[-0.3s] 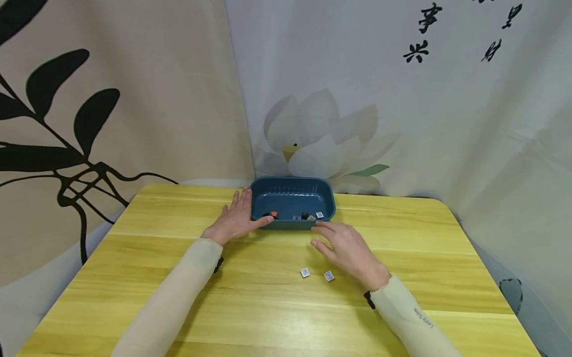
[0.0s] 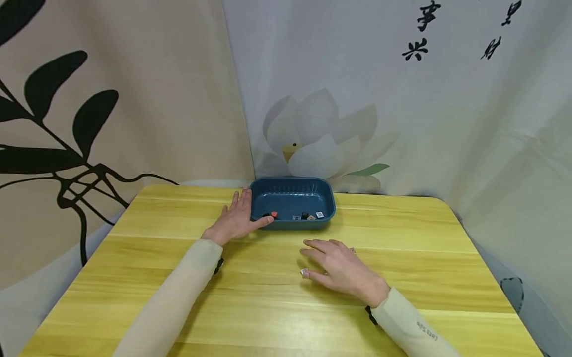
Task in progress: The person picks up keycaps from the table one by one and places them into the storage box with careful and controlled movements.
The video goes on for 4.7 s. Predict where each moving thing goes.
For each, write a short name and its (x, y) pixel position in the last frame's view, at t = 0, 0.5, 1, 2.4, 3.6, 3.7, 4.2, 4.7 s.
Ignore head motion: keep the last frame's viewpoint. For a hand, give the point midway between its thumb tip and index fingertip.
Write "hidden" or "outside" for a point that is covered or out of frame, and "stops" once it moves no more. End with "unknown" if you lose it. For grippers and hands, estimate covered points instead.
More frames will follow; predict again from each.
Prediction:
right hand: (298, 261) (295, 279) (294, 278) (294, 211) (291, 203) (295, 202) (319, 220) (347, 232)

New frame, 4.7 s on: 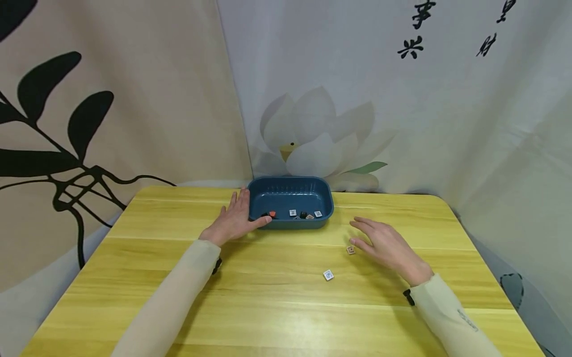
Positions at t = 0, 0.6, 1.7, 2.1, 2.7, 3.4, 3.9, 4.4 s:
pinkish square keycap: (350, 250) (350, 250) (341, 233) (332, 213) (318, 203) (316, 207) stops
right hand: (344, 231) (338, 252) (335, 236) (325, 216) (311, 203) (306, 204) (308, 202) (312, 228)

